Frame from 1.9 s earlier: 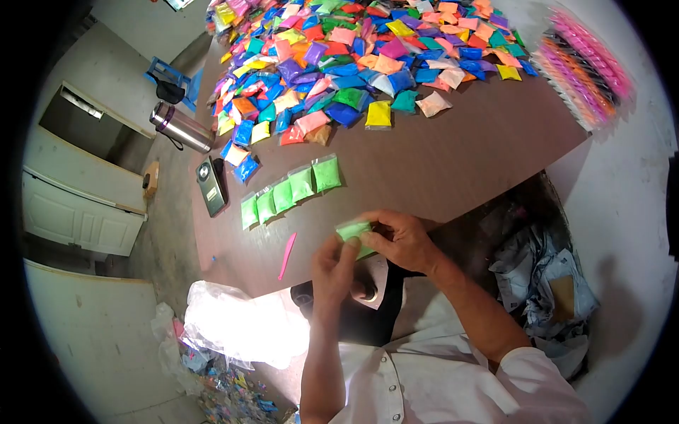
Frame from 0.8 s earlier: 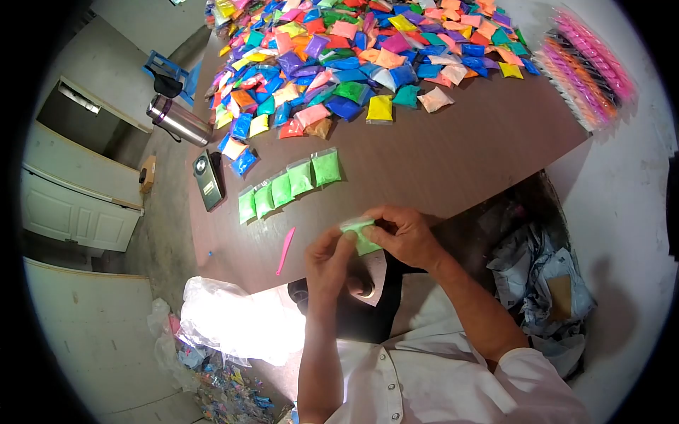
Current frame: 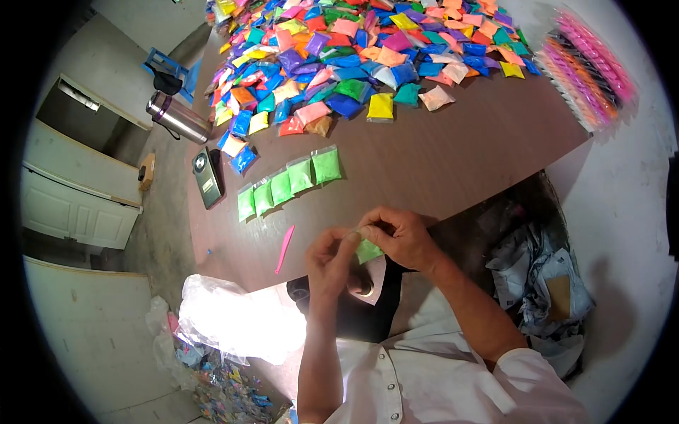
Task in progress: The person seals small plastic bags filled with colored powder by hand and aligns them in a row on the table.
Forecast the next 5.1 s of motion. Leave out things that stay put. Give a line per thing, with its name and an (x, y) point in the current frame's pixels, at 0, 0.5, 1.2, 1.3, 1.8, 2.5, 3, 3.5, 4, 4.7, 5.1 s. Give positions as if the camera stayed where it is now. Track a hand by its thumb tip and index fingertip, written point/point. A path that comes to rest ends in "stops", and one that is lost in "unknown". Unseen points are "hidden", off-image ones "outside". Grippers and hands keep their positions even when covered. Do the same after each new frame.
small bag of light green powder: (365, 245) (360, 240) (361, 236) (363, 234) (362, 234) (360, 239) (362, 228) (362, 227) (357, 225) (359, 229) (361, 240)
right hand: (365, 233)/(365, 227) (363, 235)/(361, 224) (366, 230)/(364, 220) (369, 230)/(366, 221) (369, 229)/(367, 220) (363, 230)/(361, 224) (366, 218)/(363, 213) (367, 223)/(367, 211) (368, 226)/(365, 209) (371, 235)/(365, 213) (369, 231)/(367, 222)

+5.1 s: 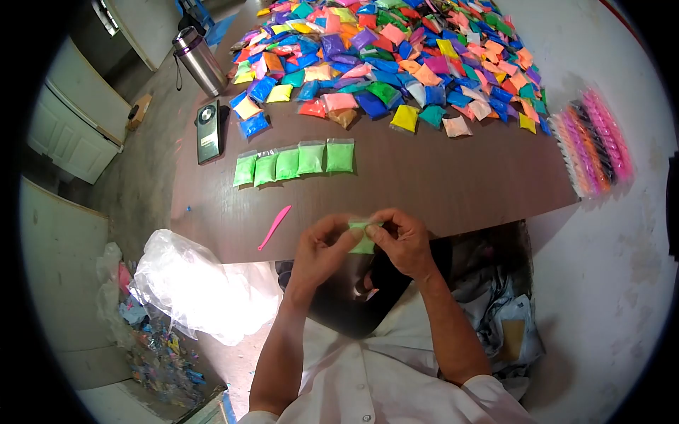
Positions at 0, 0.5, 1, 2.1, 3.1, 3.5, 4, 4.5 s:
small bag of light green powder: (361, 237) (360, 241) (366, 236) (364, 233) (371, 263) (366, 248) (363, 233) (364, 228)
left hand: (356, 231)/(358, 228) (352, 227)/(354, 228) (352, 224)/(354, 228) (345, 222)/(347, 223) (361, 263)/(361, 256) (360, 254)/(361, 249) (354, 243)/(357, 238) (354, 238)/(354, 231)
right hand: (371, 230)/(371, 222) (367, 233)/(368, 225) (402, 216)/(398, 199) (370, 264)/(369, 241) (380, 260)/(374, 255) (377, 245)/(371, 240) (373, 225)/(369, 223) (374, 223)/(371, 217)

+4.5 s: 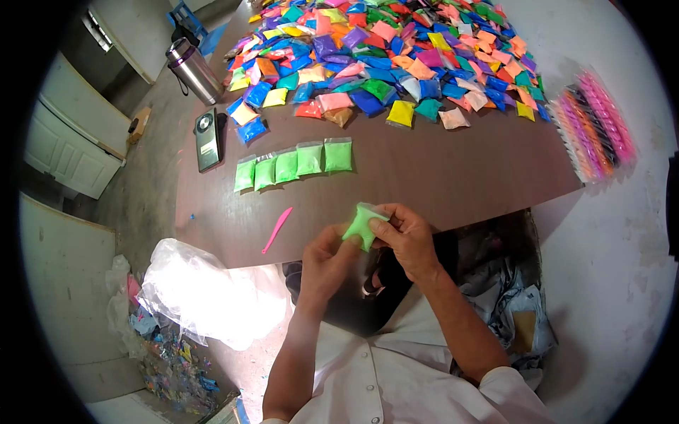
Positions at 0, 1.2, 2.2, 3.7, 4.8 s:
small bag of light green powder: (365, 226) (368, 229) (363, 233) (359, 240) (351, 252)
left hand: (355, 236)/(356, 229) (353, 247)/(360, 247) (352, 230)/(353, 224) (344, 226)/(348, 229) (339, 227)/(347, 235)
right hand: (375, 220)/(371, 214) (375, 219)/(372, 216) (364, 225)/(362, 216) (359, 238)/(359, 234) (357, 251)/(359, 245)

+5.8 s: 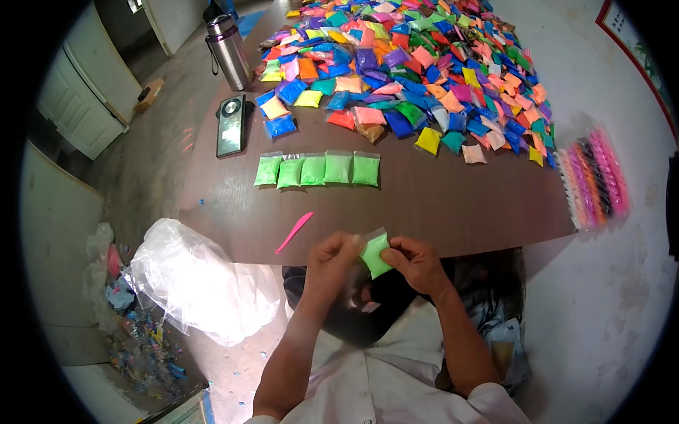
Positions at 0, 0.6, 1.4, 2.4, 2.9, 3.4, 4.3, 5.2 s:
small bag of light green powder: (376, 253) (377, 242) (386, 233) (399, 224) (401, 226) (399, 228) stops
left hand: (356, 237)/(359, 251) (377, 250)/(375, 246) (375, 261)/(378, 247) (305, 235)/(298, 225) stops
right hand: (383, 253)/(379, 253) (385, 244)/(381, 246) (393, 230)/(386, 232) (386, 252)/(398, 218) (393, 251)/(408, 212) (392, 257)/(401, 222) (388, 260)/(396, 224) (385, 257)/(396, 222)

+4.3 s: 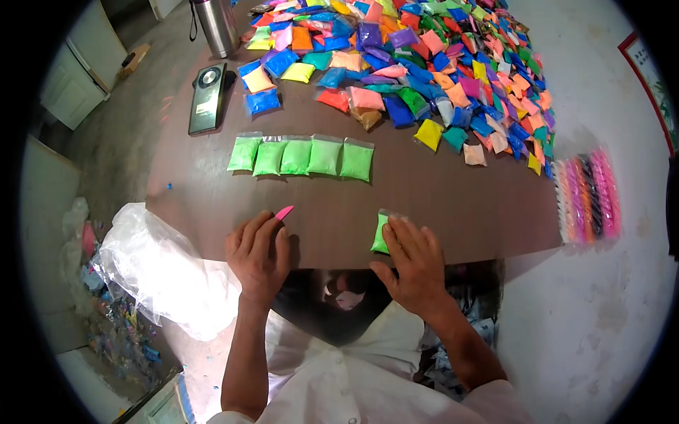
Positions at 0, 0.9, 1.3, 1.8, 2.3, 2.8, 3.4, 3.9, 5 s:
small bag of light green powder: (386, 233) (385, 234) (387, 234) (389, 234) (387, 232) (391, 176) (383, 163) stops
right hand: (375, 266)/(388, 228) (372, 263)/(387, 226) (380, 264)/(398, 221) (378, 270)/(393, 234) (383, 262)/(393, 229) (393, 197)/(394, 176) (387, 181)/(387, 159) (386, 183)/(390, 157) (318, 221)/(316, 207)

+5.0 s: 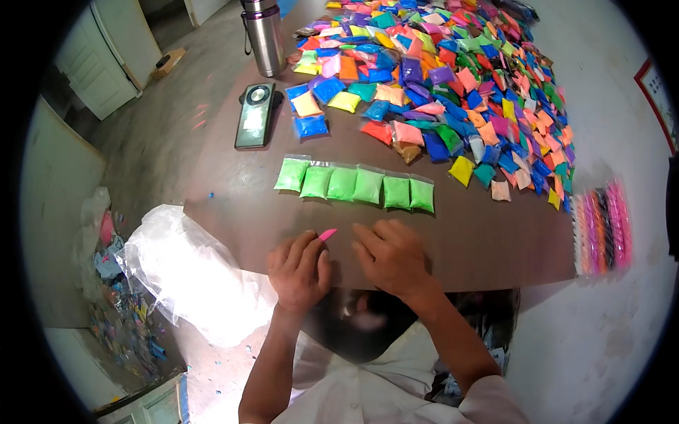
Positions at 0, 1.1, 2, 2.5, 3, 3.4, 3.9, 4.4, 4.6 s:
small bag of light green powder: (308, 58) (308, 58) (301, 57) (404, 216) (387, 257) (402, 260) (400, 267) stops
left hand: (321, 251)/(321, 241) (322, 254)/(318, 243) (321, 265)/(322, 253) (326, 260)/(322, 255) (391, 268)/(383, 251) (403, 261)/(393, 271) (399, 256)/(396, 255) (404, 259)/(401, 262) (401, 259)/(397, 262)
right hand: (361, 244)/(360, 231) (346, 116)/(345, 111) (311, 59)/(301, 53) (416, 211)/(410, 206) (398, 260)/(396, 244) (420, 262)/(416, 250) (407, 263)/(405, 255) (411, 266)/(409, 260) (410, 270)/(408, 266)

